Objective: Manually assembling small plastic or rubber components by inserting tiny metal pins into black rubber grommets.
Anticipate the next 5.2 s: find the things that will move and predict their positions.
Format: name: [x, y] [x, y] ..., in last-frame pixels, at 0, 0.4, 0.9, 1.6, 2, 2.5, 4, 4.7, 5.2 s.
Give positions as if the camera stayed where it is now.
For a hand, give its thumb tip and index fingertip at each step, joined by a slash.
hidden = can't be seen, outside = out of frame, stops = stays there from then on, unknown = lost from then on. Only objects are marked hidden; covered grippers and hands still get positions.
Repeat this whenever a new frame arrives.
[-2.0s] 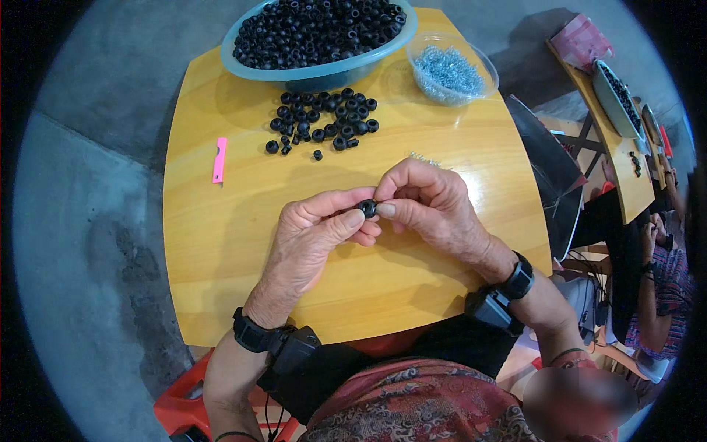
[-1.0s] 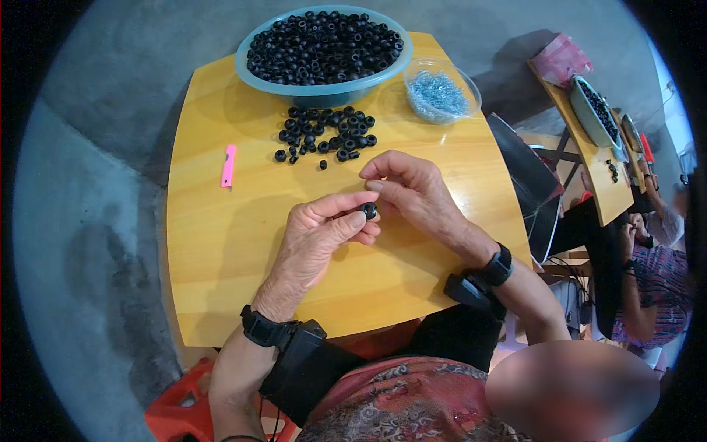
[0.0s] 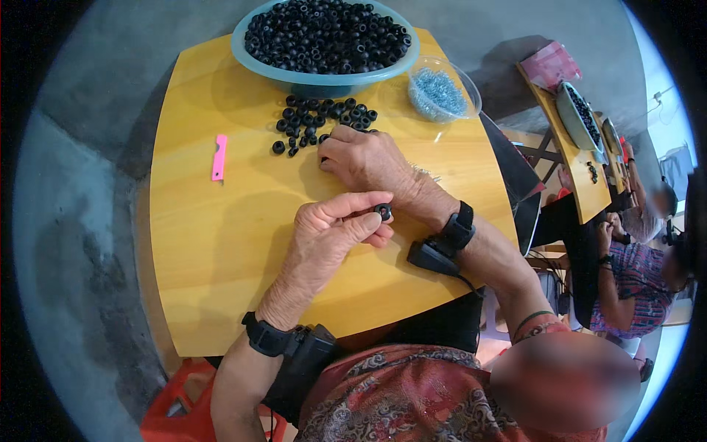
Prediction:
black round plastic grommet: [382, 211] [375, 208] [359, 200] [360, 200] [361, 200] [362, 199] [357, 194] [361, 200] [367, 204]
small black plastic plunger: [324, 161] [382, 172] [390, 199] [388, 198] [390, 197] [387, 203] [384, 214] [394, 200] [385, 204]
left hand: [378, 217]/[386, 197] [371, 215]/[377, 194] [355, 206]/[360, 186] [357, 207]/[359, 186] [358, 206]/[360, 186] [356, 205]/[361, 185] [352, 198]/[357, 178] [357, 205]/[359, 185] [361, 209]/[366, 191]
right hand: [335, 167]/[327, 156] [387, 177]/[378, 166] [391, 209]/[383, 195] [388, 205]/[378, 190] [392, 203]/[386, 194] [386, 201]/[378, 198] [391, 217]/[387, 207] [397, 195]/[391, 194] [388, 200]/[385, 200]

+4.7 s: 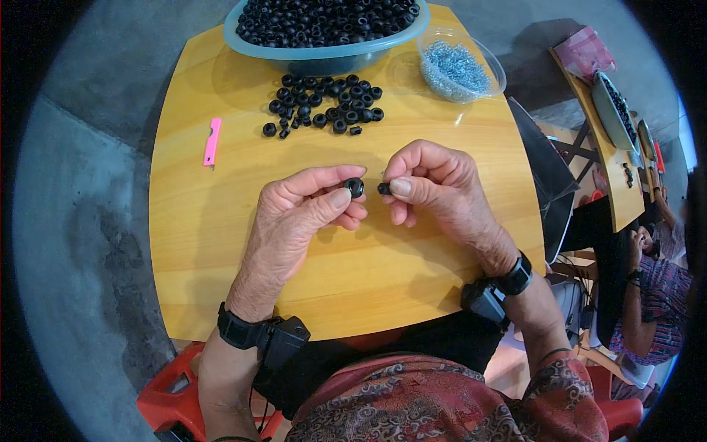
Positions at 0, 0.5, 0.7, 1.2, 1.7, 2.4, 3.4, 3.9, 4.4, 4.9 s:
black round plastic grommet: [353, 187] [362, 192] [361, 194] [362, 195] [362, 200] [359, 200] [358, 203] [365, 217] [553, 147] hidden
small black plastic plunger: [384, 189] [375, 193] [373, 196] [371, 198] hidden hidden hidden hidden hidden hidden
left hand: [346, 193]/[354, 170] [353, 198]/[363, 177] [353, 200]/[363, 181] [355, 203]/[363, 181] [353, 202]/[352, 153] [344, 199]/[360, 203] [346, 202]/[358, 219] [355, 215]/[352, 227] [270, 161]/[281, 162] [257, 150]/[256, 124]
right hand: [394, 183]/[389, 181] [384, 189]/[383, 189] [382, 192]/[381, 194] [378, 195]/[377, 192] [376, 202]/[352, 189] [371, 211]/[357, 187] [354, 215]/[354, 209] [373, 241]/[358, 203] [554, 162]/[553, 137] [576, 186]/[574, 166]

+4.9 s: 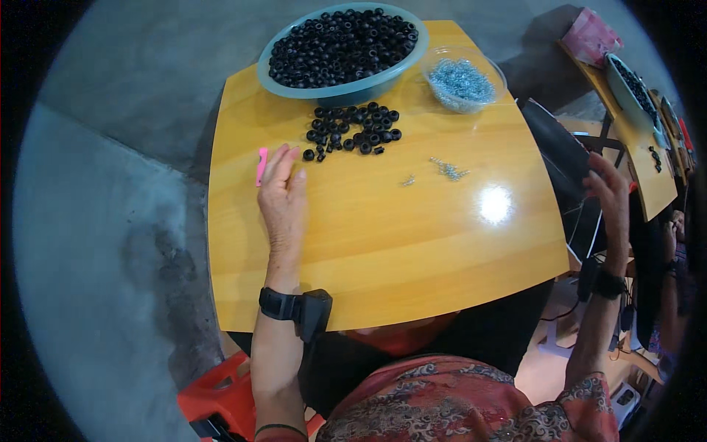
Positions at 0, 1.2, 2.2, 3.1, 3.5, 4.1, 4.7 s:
black round plastic grommet: [308, 155] [337, 174] [358, 190] [355, 182] [346, 178] [355, 187] [364, 193]
small black plastic plunger: [320, 158] hidden [383, 197] stops
left hand: [298, 173]/[295, 152] [338, 183]/[338, 170] [355, 202]/[360, 186] [346, 191]/[355, 175] [336, 183]/[352, 170] [349, 193]/[355, 179] [369, 210]/[367, 190]
right hand: [593, 176]/[590, 156] [397, 223]/[391, 216] [393, 204]/[391, 195] [398, 211]/[397, 198] [432, 159]/[430, 148] [416, 191]/[417, 186] [420, 181]/[421, 177]

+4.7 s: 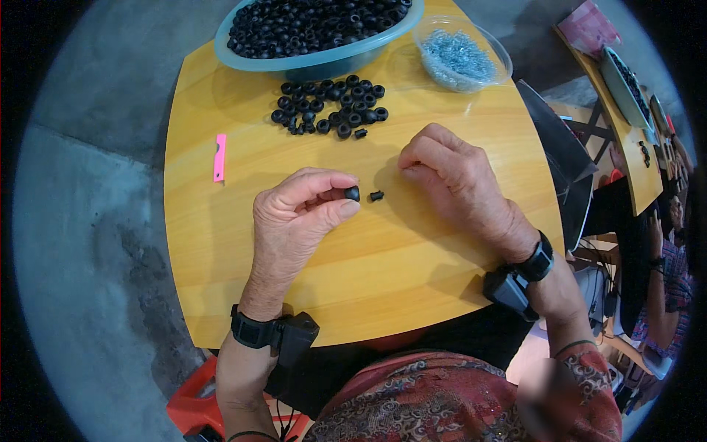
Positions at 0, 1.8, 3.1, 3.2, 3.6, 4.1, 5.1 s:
black round plastic grommet: [351, 194] [336, 177] [347, 188] [349, 190] [358, 184] [365, 194] hidden
tiny metal spring: hidden [408, 168] [406, 166] [408, 163] [393, 177] [375, 189] [352, 180]
tiny metal spring: hidden hidden hidden hidden [393, 182] [379, 190] [413, 276]
left hand: [353, 207]/[351, 183] [323, 179]/[332, 163] [338, 192]/[343, 174] [341, 194]/[346, 176] [360, 192]/[361, 172] [368, 202]/[367, 188] [342, 191]/[340, 185]
right hand: [415, 171]/[416, 166] [421, 180]/[428, 165] [423, 163]/[418, 148] [423, 160]/[418, 145] [409, 172]/[402, 164] [390, 186]/[384, 179] [422, 275]/[404, 223]

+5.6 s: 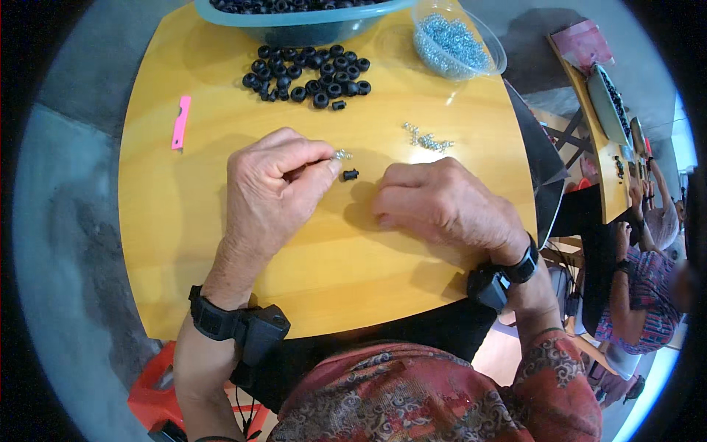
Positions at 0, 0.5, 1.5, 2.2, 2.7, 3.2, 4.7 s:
black round plastic grommet: hidden hidden [351, 131] [349, 190] [328, 184] [337, 168] [352, 175]
tiny metal spring: [342, 155] [340, 151] [407, 147] [380, 166] [360, 181] [362, 172] [365, 176]
left hand: [329, 165]/[326, 158] [326, 163]/[324, 157] [359, 142]/[359, 127] [354, 194]/[360, 181] [341, 188]/[341, 177] [333, 181]/[335, 153] [343, 190]/[345, 159]
right hand: [397, 226]/[392, 215] [397, 174]/[401, 165] [415, 134]/[415, 125] [367, 168]/[350, 142] [373, 181]/[368, 178] [379, 173]/[377, 172] [373, 178]/[380, 171]

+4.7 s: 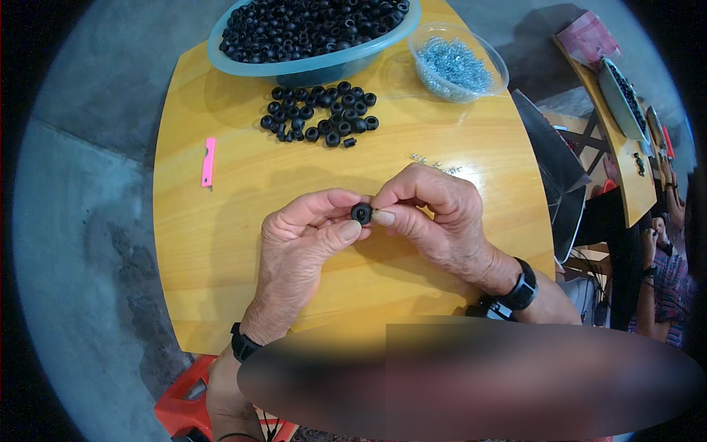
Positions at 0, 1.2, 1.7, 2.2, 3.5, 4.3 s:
black round plastic grommet: [361, 213] [362, 216] [328, 189] [332, 191] [350, 204] [360, 207]
small black plastic plunger: [364, 207] [364, 207] [364, 207] [376, 194] [370, 208] [372, 208]
tiny metal spring: [372, 213] [368, 218] [333, 191] [337, 192] [362, 207] hidden
left hand: [354, 227]/[355, 199] [351, 228]/[361, 201] [315, 200]/[323, 172] [319, 202]/[327, 175] [340, 218]/[344, 189] [357, 225]/[353, 196]
right hand: [380, 215]/[386, 208] [378, 234]/[386, 208] [381, 211]/[378, 197] [379, 206]/[378, 196] [380, 203]/[379, 199] [377, 208]/[381, 206]

